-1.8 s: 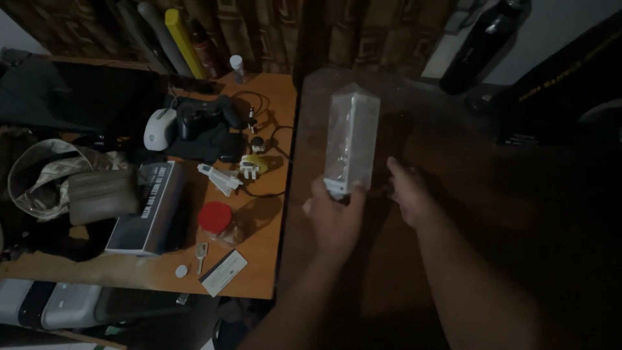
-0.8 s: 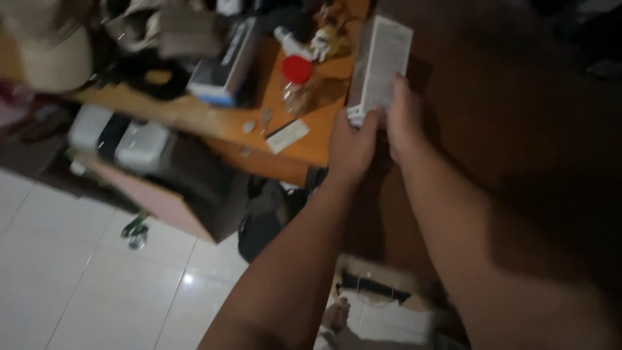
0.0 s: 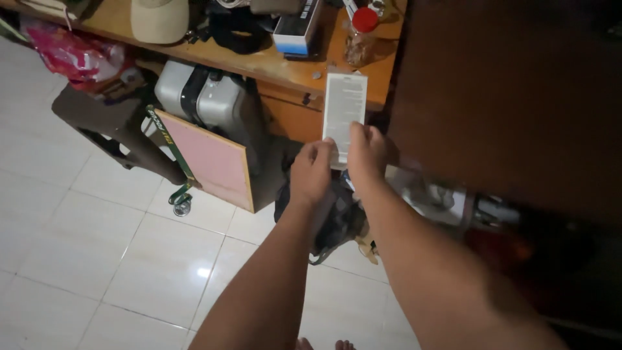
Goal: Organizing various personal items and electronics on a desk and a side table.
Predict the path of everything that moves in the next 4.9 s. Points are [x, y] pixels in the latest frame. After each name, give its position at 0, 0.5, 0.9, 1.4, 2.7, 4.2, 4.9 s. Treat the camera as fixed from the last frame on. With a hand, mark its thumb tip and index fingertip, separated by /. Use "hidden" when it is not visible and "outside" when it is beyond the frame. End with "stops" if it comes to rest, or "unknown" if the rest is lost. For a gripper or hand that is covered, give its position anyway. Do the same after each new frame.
white box in clear plastic packaging: [344, 117] [319, 153] [263, 180] [247, 212] [240, 252] hidden hidden
left hand: [327, 140]/[327, 145] [296, 174]/[301, 181] [241, 203]/[250, 208] [231, 229]/[239, 230] [233, 276]/[230, 262] [357, 236]/[332, 194] [430, 148]/[408, 117]
right hand: [355, 121]/[353, 130] [327, 165]/[326, 168] [264, 209]/[264, 212] [246, 232]/[246, 228] [238, 276]/[255, 265] [403, 270]/[469, 243] [493, 177]/[547, 153]

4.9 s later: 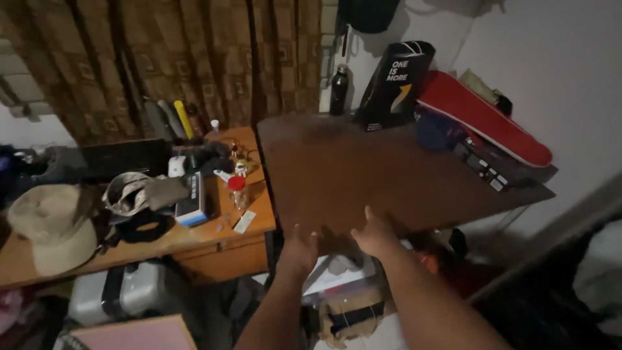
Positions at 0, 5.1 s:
left hand: [315, 233]/[297, 222] [365, 180]/[353, 169]
right hand: [354, 230]/[370, 204] [359, 159]/[357, 163]

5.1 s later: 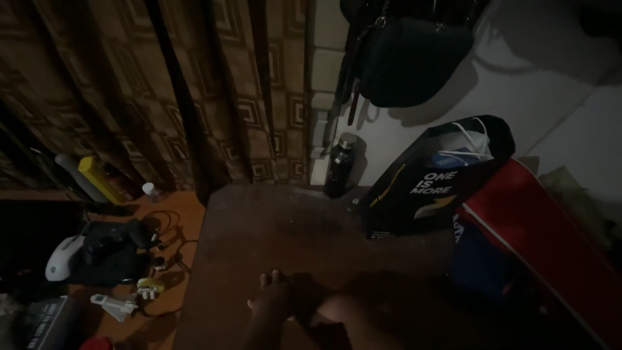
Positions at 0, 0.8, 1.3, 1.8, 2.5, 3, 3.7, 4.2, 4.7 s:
black bottle with silver cap: [340, 167] [340, 167] [340, 166] [342, 165] [341, 170] [319, 192] [217, 241] [146, 252] [138, 229]
left hand: outside/[291, 328] [283, 324]/[287, 288] [283, 313]/[291, 279] [283, 314]/[292, 278] [285, 315]/[291, 280] [289, 321]/[293, 281] [230, 314]/[223, 278] [200, 338]/[201, 301] outside/[189, 331]
right hand: [305, 319]/[311, 307] [333, 195]/[343, 191] [330, 166]/[359, 145] [332, 160]/[355, 149] [334, 163]/[350, 157] [312, 189]/[325, 178] [216, 234]/[235, 215] [151, 241]/[171, 222] [142, 222]/[172, 193]

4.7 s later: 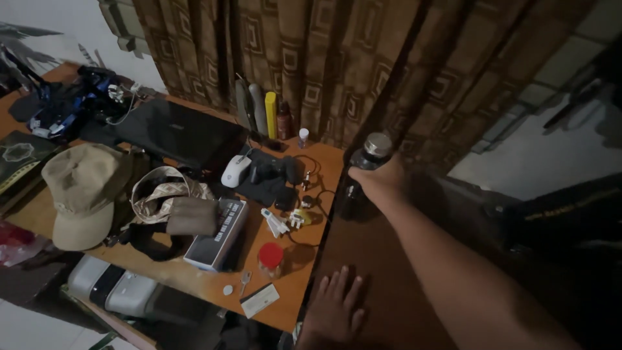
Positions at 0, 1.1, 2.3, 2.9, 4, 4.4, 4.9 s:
black bottle with silver cap: [362, 177] [332, 147] [325, 133] [328, 130] [324, 146] stops
left hand: [359, 311]/[355, 276] [343, 293]/[322, 262] [337, 282]/[331, 274] [340, 287]/[333, 279] [354, 310]/[335, 272] [357, 311]/[341, 280] [455, 297]/[439, 258]
right hand: [354, 171]/[379, 152] [319, 140]/[347, 125] [313, 128]/[340, 116] [316, 125]/[348, 112] [462, 191]/[459, 181] [562, 195]/[563, 181] outside

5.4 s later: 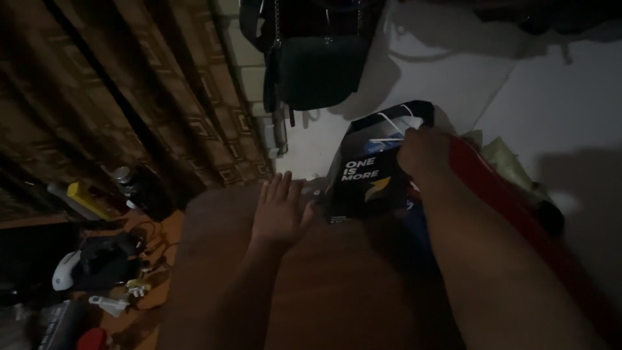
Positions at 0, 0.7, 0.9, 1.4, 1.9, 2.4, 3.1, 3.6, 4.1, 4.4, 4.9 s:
black paper shopping bag with white handles: [374, 170] [377, 162] [382, 160] [384, 162] [384, 169] [371, 169] [315, 230] [181, 336] outside outside outside
left hand: [311, 205]/[299, 180] [340, 175]/[329, 152] [346, 176]/[337, 152] [360, 181]/[362, 159] [348, 184]/[347, 179] [329, 171]/[327, 158] [276, 179]/[257, 156] [149, 251]/[144, 211] outside/[36, 324] outside unknown
right hand: [406, 150]/[413, 145] [396, 138]/[409, 103] [402, 145]/[408, 116] [393, 144]/[401, 139] [402, 108]/[406, 103] [389, 81]/[392, 72] [305, 115]/[318, 104] [156, 223]/[163, 161] outside/[17, 347] outside unknown

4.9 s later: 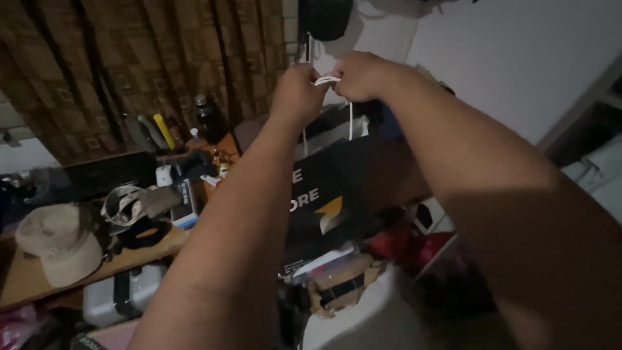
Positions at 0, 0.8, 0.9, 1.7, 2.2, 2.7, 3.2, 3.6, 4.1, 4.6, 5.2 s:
black paper shopping bag with white handles: [326, 199] [201, 342] outside outside outside outside outside outside stops
left hand: [332, 82]/[317, 83] [240, 247]/[224, 231] [231, 261]/[219, 246] [244, 347]/[240, 342] outside outside outside outside [227, 311]/[225, 290] [249, 257]/[241, 221] [247, 225]/[247, 195]
right hand: [338, 91]/[340, 87] [239, 254]/[253, 247] [232, 267]/[250, 261] [261, 346]/[271, 333] outside outside outside outside [281, 305]/[287, 280] [313, 252]/[328, 220] [329, 239]/[344, 208]

